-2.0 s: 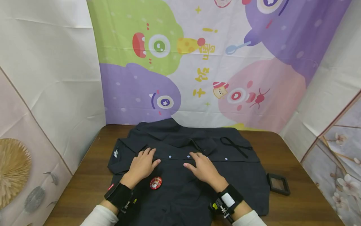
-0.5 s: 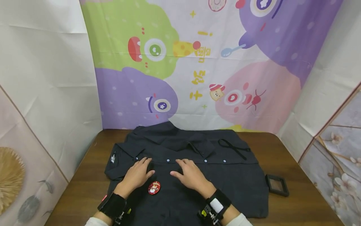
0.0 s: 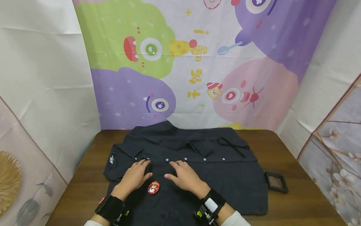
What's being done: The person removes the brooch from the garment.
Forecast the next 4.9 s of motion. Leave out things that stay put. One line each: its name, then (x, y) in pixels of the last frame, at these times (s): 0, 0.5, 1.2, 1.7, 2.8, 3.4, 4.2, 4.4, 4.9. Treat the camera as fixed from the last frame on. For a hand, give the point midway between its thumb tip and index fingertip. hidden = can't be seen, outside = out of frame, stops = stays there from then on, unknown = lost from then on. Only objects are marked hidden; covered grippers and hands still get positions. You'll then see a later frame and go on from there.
left hand: (150, 165) (150, 168) (149, 171) (148, 173) (147, 176) (146, 177) stops
right hand: (166, 166) (163, 170) (159, 173) (158, 176) (154, 182) (153, 184) stops

